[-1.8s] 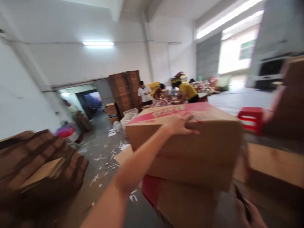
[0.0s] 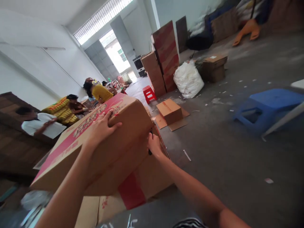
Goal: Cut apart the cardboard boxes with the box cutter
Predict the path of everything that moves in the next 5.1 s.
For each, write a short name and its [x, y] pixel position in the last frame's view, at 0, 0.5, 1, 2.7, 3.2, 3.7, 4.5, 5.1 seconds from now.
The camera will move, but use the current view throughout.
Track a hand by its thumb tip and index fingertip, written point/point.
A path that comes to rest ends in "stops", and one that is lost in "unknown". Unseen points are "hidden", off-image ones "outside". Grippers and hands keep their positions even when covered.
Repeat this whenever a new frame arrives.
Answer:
large cardboard box with red stripe: [105, 144] [76, 166] [75, 168] hidden [99, 144] [101, 140] [109, 133] [110, 130]
black box cutter: [151, 143] [138, 150] [130, 154] [158, 169] [138, 125] [130, 140] [113, 173] hidden
left hand: [120, 123]/[110, 110] [49, 167]/[57, 149] [28, 184]/[42, 165] unknown
right hand: [150, 134]/[147, 139] [135, 141]/[134, 147] [125, 149]/[123, 156] [152, 162]/[154, 159] [133, 127]/[137, 127] [102, 179]/[98, 178] [111, 167]/[112, 167] [130, 138]/[123, 137]

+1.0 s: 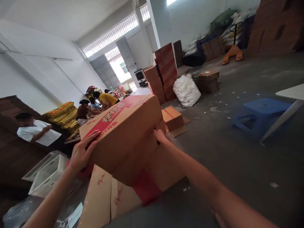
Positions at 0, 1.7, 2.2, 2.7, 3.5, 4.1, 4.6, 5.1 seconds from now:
large cardboard box with red stripe: [124, 136] hidden [129, 129] [131, 125] [137, 121] [142, 115] [143, 122] [144, 122]
black box cutter: [157, 136] [186, 144] [159, 117] [154, 128] [144, 151] hidden hidden hidden
right hand: [152, 133]/[151, 138] [180, 138]/[180, 137] [155, 117]/[156, 120] [137, 155]/[133, 154] [142, 146]/[142, 147] [157, 123]/[150, 122] [168, 127]/[164, 124] [186, 130]/[182, 127]

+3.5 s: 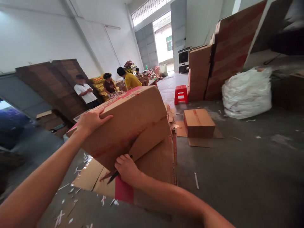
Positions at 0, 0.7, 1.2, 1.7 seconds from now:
large cardboard box with red stripe: [126, 130] [128, 130] [125, 140] [126, 142]
left hand: [112, 116]/[103, 108] [120, 118]/[108, 109] [106, 120]/[96, 109] [142, 148]/[157, 143]
right hand: [116, 166]/[117, 166] [146, 149]/[139, 143] [159, 163]/[155, 157] [182, 194]/[175, 187]

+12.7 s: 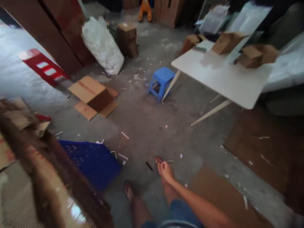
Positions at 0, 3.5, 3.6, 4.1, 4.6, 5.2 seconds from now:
cardboard box with red printed tape: [92, 96] [75, 68] [65, 53] outside hidden hidden
black box cutter: [149, 166] hidden hidden hidden hidden outside

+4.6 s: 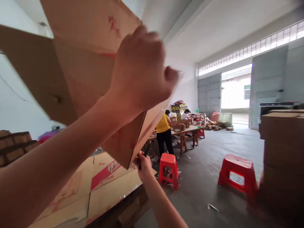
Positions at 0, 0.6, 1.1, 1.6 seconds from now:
cardboard box with red printed tape: [109, 82] [65, 175] [68, 182] [72, 171]
black box cutter: [143, 155] [137, 170] [133, 180] [123, 190]
left hand: [170, 61]/[156, 68] [106, 154]/[103, 152] [109, 154]/[106, 153] [106, 150]/[103, 150]

